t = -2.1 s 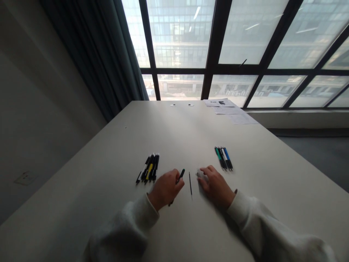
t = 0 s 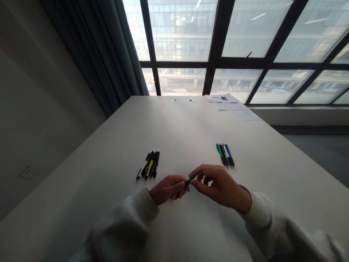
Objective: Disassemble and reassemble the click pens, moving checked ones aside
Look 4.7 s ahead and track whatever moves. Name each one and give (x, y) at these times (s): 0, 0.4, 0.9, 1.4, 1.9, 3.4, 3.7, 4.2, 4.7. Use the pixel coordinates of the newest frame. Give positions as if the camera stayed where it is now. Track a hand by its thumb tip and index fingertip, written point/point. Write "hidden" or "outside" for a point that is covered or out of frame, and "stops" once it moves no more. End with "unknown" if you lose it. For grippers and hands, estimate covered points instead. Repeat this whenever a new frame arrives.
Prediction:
thin ink refill: (196, 176) (189, 175) hidden hidden hidden hidden hidden hidden hidden
small pen spring: hidden (200, 173) (201, 171) (203, 171) (193, 178) hidden hidden hidden hidden
right hand: (193, 184)/(191, 180) (203, 177)/(196, 167) (204, 171)/(203, 175) (206, 173)/(205, 173) (196, 178)/(192, 173) (193, 188)/(188, 171) (199, 178)/(194, 180) (199, 178)/(195, 169) (194, 179)/(191, 175)

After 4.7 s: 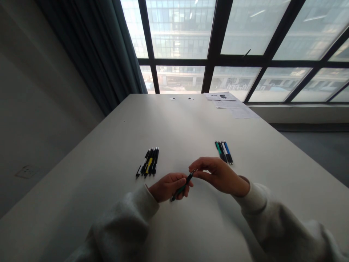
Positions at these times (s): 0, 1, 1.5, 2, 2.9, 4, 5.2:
green click pen: (183, 186) (182, 192) (181, 192) (181, 189) (186, 181) (177, 166) (214, 151)
silver pen tip cone: (194, 172) (196, 180) (194, 180) hidden hidden hidden hidden
left hand: (187, 179)/(191, 186) (190, 183)/(192, 194) (189, 183)/(192, 192) (191, 184)/(191, 186) (190, 186)/(191, 180) (180, 139)/(174, 152) (181, 149)/(185, 154)
right hand: (193, 174)/(190, 170) (194, 184)/(199, 184) (193, 181)/(198, 183) (190, 180)/(201, 184) (189, 172)/(200, 183) (179, 188)/(186, 197) (215, 155)/(215, 159)

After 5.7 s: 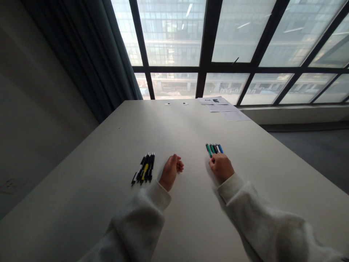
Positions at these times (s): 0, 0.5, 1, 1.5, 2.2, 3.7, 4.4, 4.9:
black click pen: (152, 167) (152, 167) (152, 167) (152, 167) hidden (196, 156) (195, 153) (195, 152)
left hand: (176, 154)/(180, 160) (177, 154)/(180, 160) (176, 154)/(181, 160) (186, 161)/(185, 165) (156, 161)/(156, 159) (175, 163)/(172, 155) (166, 157)/(166, 154) (163, 152)/(165, 151)
right hand: (212, 158)/(212, 162) (212, 158)/(212, 161) (212, 158)/(212, 161) (207, 159)/(207, 162) (201, 162)/(203, 167) (220, 159)/(222, 152) (226, 156)/(226, 150) (227, 155)/(226, 151)

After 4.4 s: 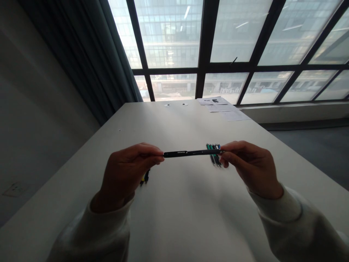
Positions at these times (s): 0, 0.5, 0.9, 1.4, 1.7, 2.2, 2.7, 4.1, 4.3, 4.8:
black click pen: (192, 153) (191, 152) (193, 153) (193, 153) (193, 153) (194, 154) (194, 155) (190, 162) (192, 169) (196, 167)
left hand: (163, 158)/(162, 154) (160, 152)/(162, 151) (160, 151)/(162, 152) (161, 151)/(162, 158) (161, 151)/(162, 159) (160, 150)/(162, 163) (160, 151)/(160, 168) (174, 154)/(169, 159) (198, 176)/(192, 166) (196, 173)/(196, 171)
right hand: (223, 155)/(223, 149) (223, 154)/(222, 151) (225, 152)/(223, 154) (226, 151)/(223, 158) (226, 151)/(223, 159) (226, 150)/(223, 162) (226, 149)/(224, 165) (212, 154)/(212, 167) (206, 158)/(209, 173) (203, 161)/(206, 176)

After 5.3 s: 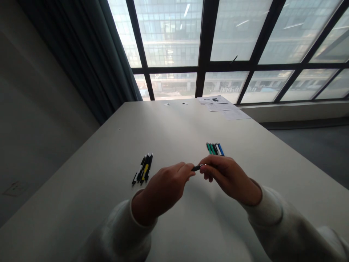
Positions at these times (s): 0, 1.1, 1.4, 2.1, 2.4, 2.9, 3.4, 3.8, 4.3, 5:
black click pen: (194, 169) (189, 174) (189, 173) (189, 173) (189, 174) (188, 173) (186, 170) (180, 172) stops
silver pen tip cone: (201, 167) (199, 173) (198, 171) (198, 171) (197, 172) (197, 171) (196, 171) (210, 162) hidden hidden
left hand: (193, 174)/(195, 172) (196, 178)/(185, 180) (194, 177)/(183, 180) (194, 176)/(182, 181) (195, 177)/(184, 181) (192, 175)/(182, 180) (189, 171)/(182, 179) (185, 166)/(187, 169) (185, 165)/(186, 167) (188, 167)/(186, 172)
right hand: (202, 167)/(199, 171) (202, 176)/(197, 175) (200, 174)/(197, 172) (200, 175)/(195, 170) (199, 176)/(196, 176) (202, 177)/(196, 172) (201, 176)/(197, 170) (215, 167)/(213, 162) (202, 181)/(197, 181) (199, 181)/(195, 176)

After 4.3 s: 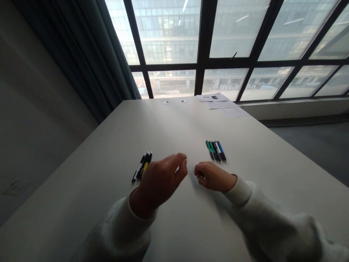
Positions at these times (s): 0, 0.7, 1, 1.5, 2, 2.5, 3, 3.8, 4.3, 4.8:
black click pen: (179, 168) (181, 169) (192, 170) stops
small pen spring: hidden hidden hidden hidden (194, 169) (204, 160) (203, 170) (202, 180) stops
left hand: (184, 162)/(185, 164) (186, 164)/(184, 168) (191, 171)/(185, 177) stops
right hand: (201, 177)/(196, 178) (198, 178)/(194, 173) (197, 175)/(195, 174) (194, 175)/(193, 175) (194, 171)/(194, 171) (207, 158)/(209, 160) (205, 179)/(206, 180) (205, 182)/(203, 177) (205, 179)/(207, 182) (206, 183)/(202, 179)

